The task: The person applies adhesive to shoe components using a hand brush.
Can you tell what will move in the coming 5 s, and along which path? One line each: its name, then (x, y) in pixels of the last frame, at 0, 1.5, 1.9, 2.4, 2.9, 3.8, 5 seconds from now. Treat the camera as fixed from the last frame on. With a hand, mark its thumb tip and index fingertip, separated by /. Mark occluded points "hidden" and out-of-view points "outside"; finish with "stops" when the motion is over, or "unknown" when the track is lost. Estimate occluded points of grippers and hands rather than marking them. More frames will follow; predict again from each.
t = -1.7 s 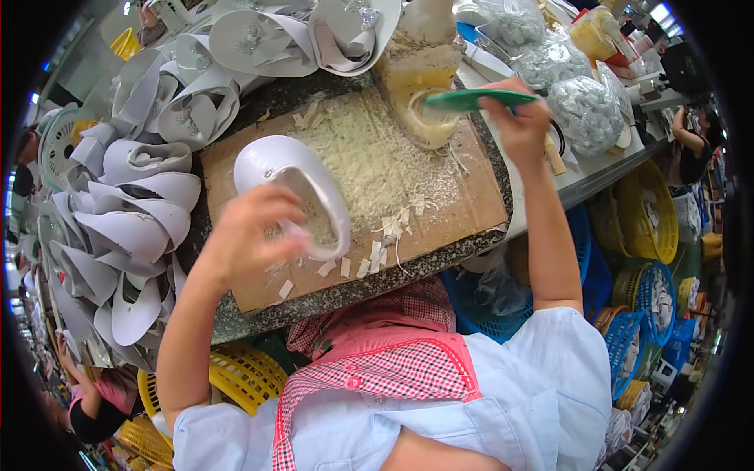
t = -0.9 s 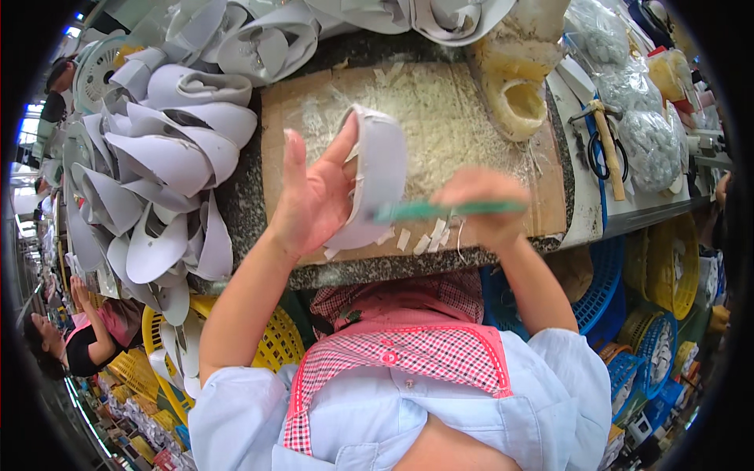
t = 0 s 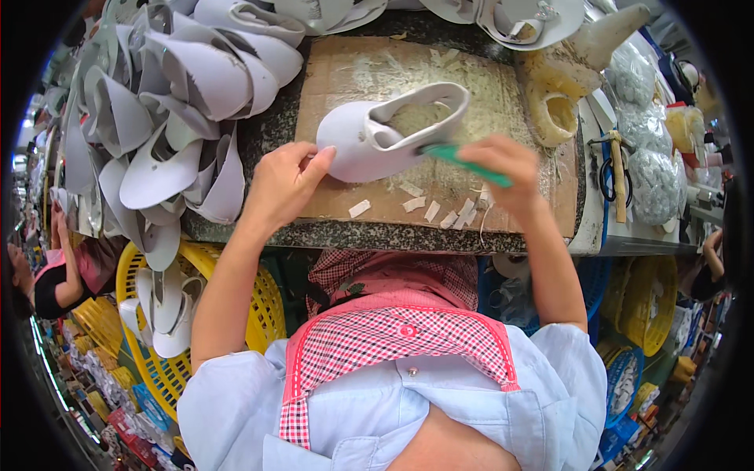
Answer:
green hand brush: (464, 162) (517, 139) (494, 161) (539, 138) (504, 86) (444, 112) (532, 135)
white shoe upper: (386, 133) (485, 89) (460, 101) (457, 105) (446, 113) (427, 130) (150, 321)
left hand: (325, 147)/(316, 159) (483, 59)/(486, 60) (435, 66)/(461, 52) (445, 193)/(447, 185) (424, 187)/(431, 174) (390, 187)/(403, 168) (134, 364)/(119, 355)
right hand: (472, 165)/(464, 156) (515, 140)/(519, 131) (495, 163)/(497, 159) (549, 133)/(557, 114) (509, 76)/(510, 71) (450, 118)/(437, 104) (554, 137)/(549, 126)

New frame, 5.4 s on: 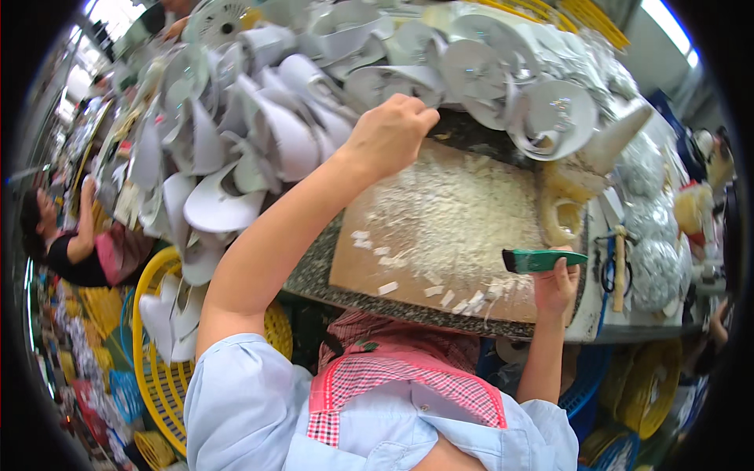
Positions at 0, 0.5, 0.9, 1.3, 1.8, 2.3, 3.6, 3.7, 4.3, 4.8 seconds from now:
green hand brush: (543, 260) (588, 262) (600, 236) (577, 256) (494, 208) (526, 232) (587, 262) (580, 259) (521, 228) (490, 278)
white shoe upper: hidden (401, 62) (455, 208) (457, 211) (440, 218) (446, 224) (431, 229) (436, 225) (466, 224) (464, 222)
left hand: (413, 133)/(429, 117) (412, 89)/(403, 60) (390, 225)/(415, 217) (429, 254)/(435, 243) (406, 242)/(409, 234) (429, 255)/(450, 240) (440, 255)/(451, 232) (452, 250)/(459, 226) (412, 150)/(476, 192) (467, 146)/(485, 187)
right hand: (565, 258)/(557, 255) (600, 264)/(599, 259) (607, 238)/(609, 234) (585, 256)/(584, 250) (496, 206)/(495, 201) (536, 229)/(534, 228) (607, 256)/(607, 253) (598, 255)/(597, 250) (525, 242)/(528, 233) (494, 277)/(494, 268)

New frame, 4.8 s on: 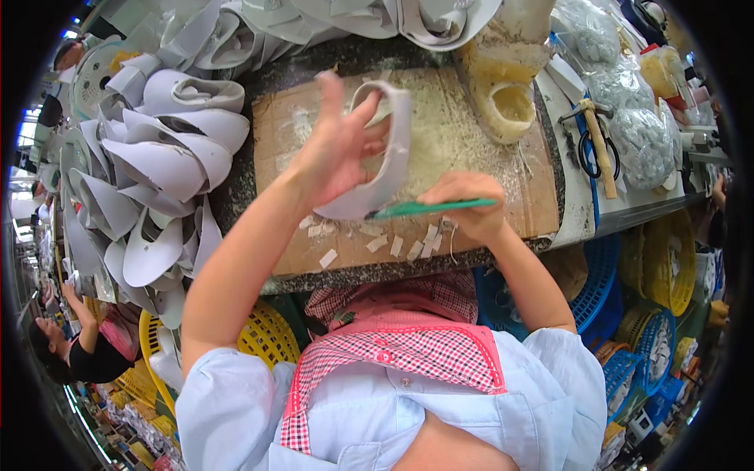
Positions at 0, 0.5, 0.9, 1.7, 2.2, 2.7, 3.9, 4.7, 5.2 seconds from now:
green hand brush: (430, 208) (435, 165) (436, 156) (574, 148) (414, 202) (525, 160) (389, 124) (386, 182) (504, 143)
white shoe upper: (375, 155) (361, 147) (381, 129) (375, 93) (420, 122) (388, 73) (387, 155) (387, 149) (210, 177)
left hand: (329, 72)/(391, 104) (300, 161)/(294, 164) (319, 163)/(329, 152) (297, 98)/(309, 76) (370, 85)/(386, 74) (348, 95)/(359, 75) (370, 227)/(372, 201) (378, 236)/(381, 218) (166, 243)/(154, 233)
right hand: (435, 206)/(431, 195) (445, 176)/(436, 166) (448, 161)/(439, 154) (585, 145)/(581, 143) (435, 194)/(426, 185) (549, 159)/(542, 157) (389, 125)/(383, 109) (410, 176)/(396, 174) (525, 154)/(523, 129)

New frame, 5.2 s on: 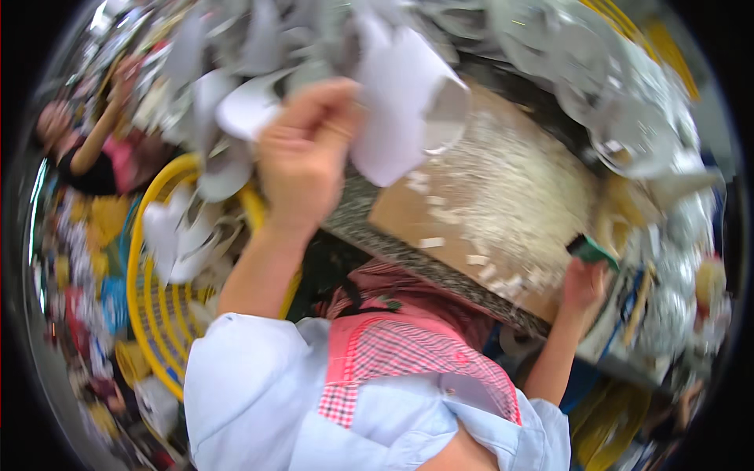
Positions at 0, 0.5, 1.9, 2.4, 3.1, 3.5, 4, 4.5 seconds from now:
green hand brush: (593, 252) (589, 238) (619, 272) (650, 258) (549, 240) (576, 243) (551, 255) (629, 247)
white shoe upper: (403, 100) (177, 267) (177, 267) hidden hidden hidden hidden hidden
white shoe upper: hidden hidden (515, 183) (526, 173) (499, 194) (511, 195) (506, 163) (510, 174)
left hand: (339, 118)/(336, 96) (124, 245)/(115, 227) (460, 145)/(482, 159) (488, 205)/(499, 188) (470, 218)/(484, 211) (487, 219)/(494, 211) (483, 120)/(519, 158) (534, 162)/(500, 169)
right hand: (601, 270)/(611, 252) (603, 255)/(605, 242) (623, 283)/(630, 278) (648, 256)/(653, 254) (555, 236)/(557, 230) (578, 244)/(580, 239) (550, 250)/(555, 244) (625, 251)/(628, 249)

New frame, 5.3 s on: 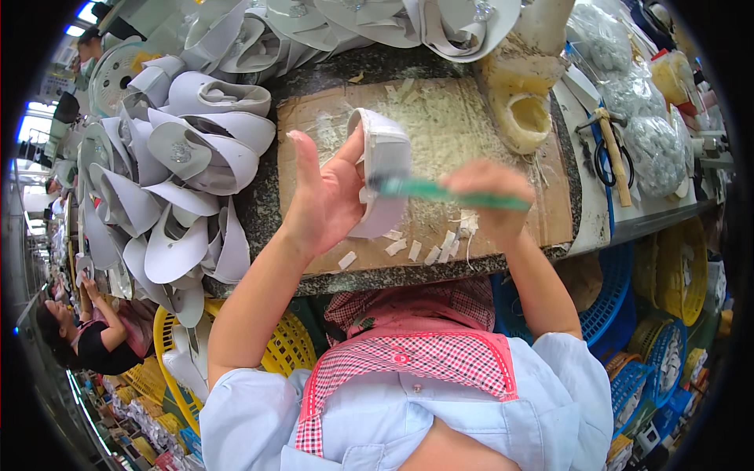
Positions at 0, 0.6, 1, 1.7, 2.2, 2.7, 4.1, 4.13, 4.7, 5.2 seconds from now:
green hand brush: (448, 193) (419, 219) (407, 232) (522, 195) (537, 191) (556, 162) (552, 162) (544, 159) (449, 111) (399, 138)
white shoe upper: (379, 172) (350, 157) (372, 165) (420, 158) (431, 153) (431, 176) (399, 92) (403, 104) (407, 137) (390, 166)
left hand: (287, 129)/(381, 126) (440, 125)/(425, 137) (301, 171)/(301, 183) (371, 161)/(390, 151) (392, 130)/(397, 130) (402, 175)/(410, 172) (410, 161)/(412, 159) (415, 180)/(410, 178) (420, 230)/(417, 217) (391, 233)/(394, 209)
right hand: (455, 201)/(453, 191) (428, 222)/(421, 210) (418, 230)/(411, 217) (526, 197)/(525, 185) (544, 189)/(543, 179) (573, 156)/(574, 153) (572, 158)/(567, 143) (567, 154)/(562, 138) (451, 115)/(449, 108) (404, 140)/(394, 129)

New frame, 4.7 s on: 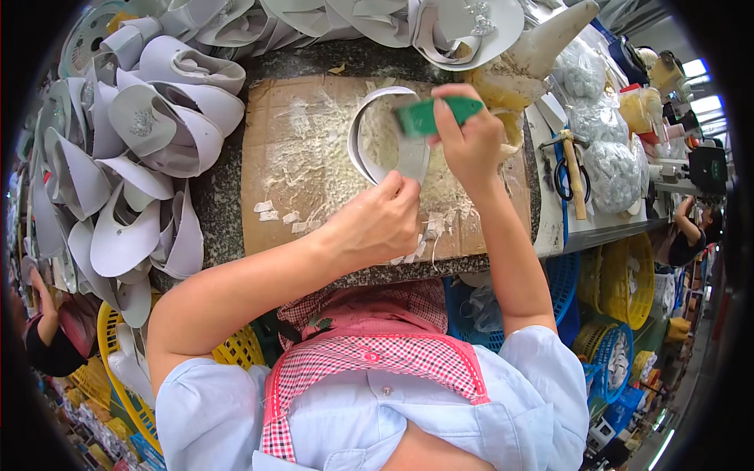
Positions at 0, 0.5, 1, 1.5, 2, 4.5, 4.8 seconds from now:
green hand brush: (436, 115) (385, 134) (400, 181) (391, 184) (497, 169) (465, 181) (436, 164)
white shoe upper: (389, 135) (367, 162) (371, 161) (376, 158) (172, 177) hidden hidden
left hand: (391, 228)/(389, 215) (361, 230)/(367, 205) (354, 235)/(363, 214) (358, 230)/(363, 215) (103, 248)/(99, 233) (337, 194)/(350, 183) (355, 200)/(350, 195)
right hand: (437, 119)/(436, 112) (389, 137)/(382, 124) (407, 183)/(394, 180) (410, 196)/(395, 194) (526, 168)/(522, 154) (494, 169)/(489, 156) (439, 161)/(432, 150)

